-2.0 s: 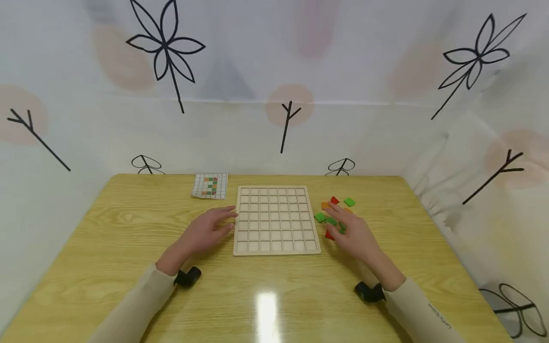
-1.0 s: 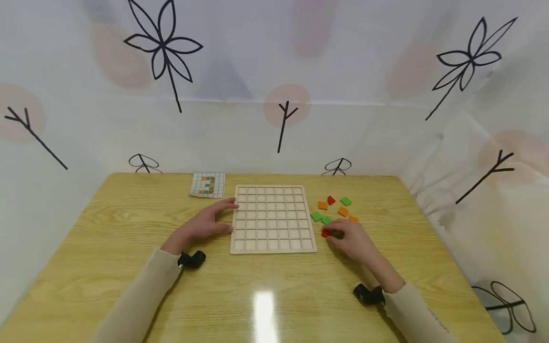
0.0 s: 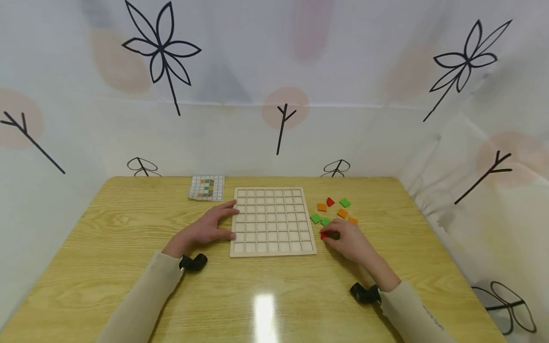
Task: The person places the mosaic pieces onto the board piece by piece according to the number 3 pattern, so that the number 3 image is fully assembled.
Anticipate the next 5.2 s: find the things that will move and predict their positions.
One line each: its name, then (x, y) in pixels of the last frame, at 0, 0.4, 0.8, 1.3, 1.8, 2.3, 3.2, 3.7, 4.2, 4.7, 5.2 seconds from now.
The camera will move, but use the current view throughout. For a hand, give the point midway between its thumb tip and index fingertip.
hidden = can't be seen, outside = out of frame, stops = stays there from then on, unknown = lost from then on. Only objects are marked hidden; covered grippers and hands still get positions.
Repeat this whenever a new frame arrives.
red quarter-circle mosaic tile: (324, 235) (324, 235) (324, 230) (310, 214) (296, 202) (282, 196) (281, 197) stops
right hand: (330, 238) (329, 238) (330, 232) (315, 216) (301, 203) (287, 197) stops

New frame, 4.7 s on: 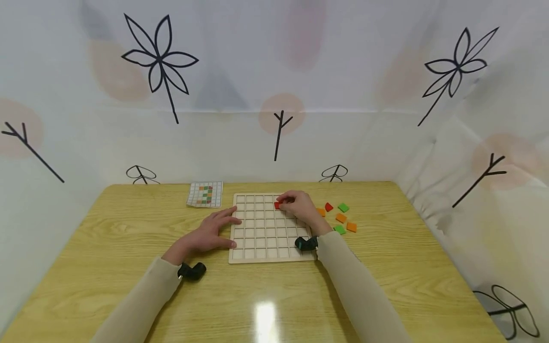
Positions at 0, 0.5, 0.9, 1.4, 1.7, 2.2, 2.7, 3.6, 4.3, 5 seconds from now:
green square mosaic tile: hidden hidden hidden (325, 228) (325, 228) (325, 228) (325, 229) (325, 228) (325, 220) (305, 214)
right hand: (285, 205) (285, 205) (288, 200) (310, 202) (321, 213) (330, 228) (331, 231) (332, 231) (331, 222) (310, 216)

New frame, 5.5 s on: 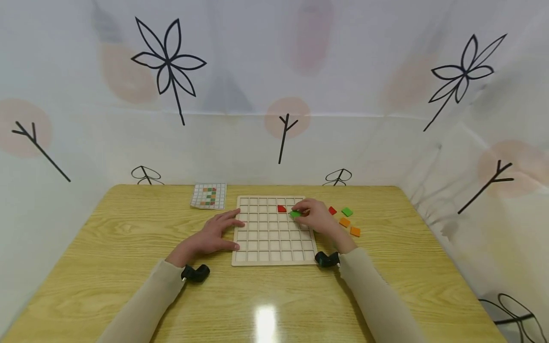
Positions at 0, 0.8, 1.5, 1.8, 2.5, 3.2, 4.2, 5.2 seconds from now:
green square mosaic tile: (295, 214) (276, 211) (272, 208) stops
right hand: (300, 216) (281, 211) (277, 209) (278, 210) (279, 210) (278, 210) (284, 203) (323, 208)

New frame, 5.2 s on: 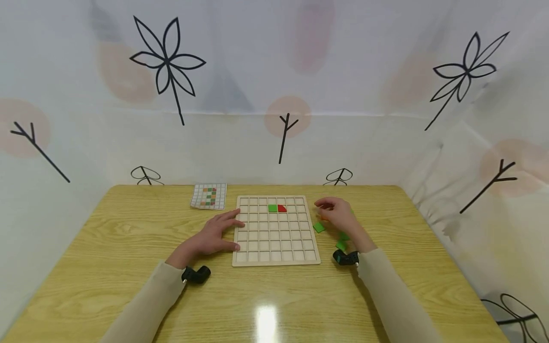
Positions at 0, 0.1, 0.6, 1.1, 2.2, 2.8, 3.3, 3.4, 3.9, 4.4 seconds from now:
orange square mosaic tile: (325, 216) (325, 216) (325, 216) (324, 217) (324, 215) (320, 212) (310, 210) (307, 210) (290, 211) (278, 210)
right hand: (324, 208) (326, 210) (332, 214) (331, 217) (331, 215) (327, 212) (315, 210) (313, 210) (294, 211) (281, 210)

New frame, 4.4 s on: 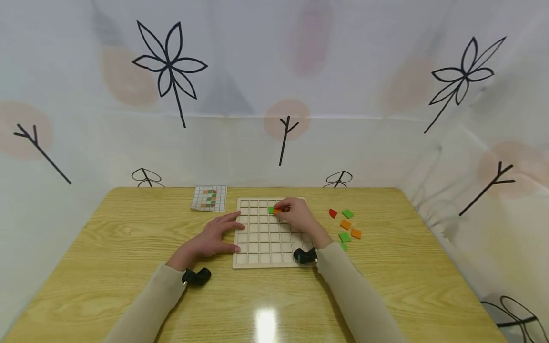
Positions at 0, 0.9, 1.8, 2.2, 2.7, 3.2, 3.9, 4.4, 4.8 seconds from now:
orange square mosaic tile: (278, 212) (265, 211) stops
right hand: (282, 212) (270, 212) (270, 212) (271, 210) (270, 210) (269, 211) (274, 207) (287, 205) (307, 212)

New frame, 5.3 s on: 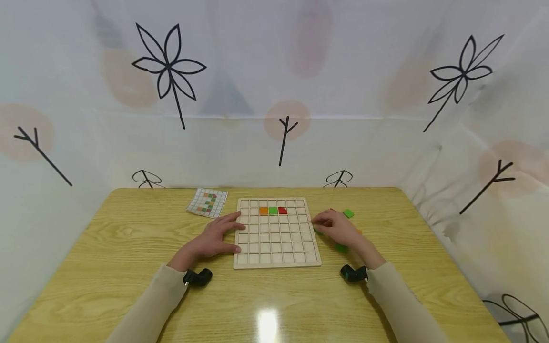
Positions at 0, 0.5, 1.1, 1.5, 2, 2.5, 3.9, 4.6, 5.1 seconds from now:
green square mosaic tile: (318, 230) (319, 229) (318, 231) (319, 232) (319, 231) (312, 228) (286, 223) stops
right hand: (321, 227) (325, 231) (324, 232) (325, 233) (325, 232) (318, 230) (292, 224) stops

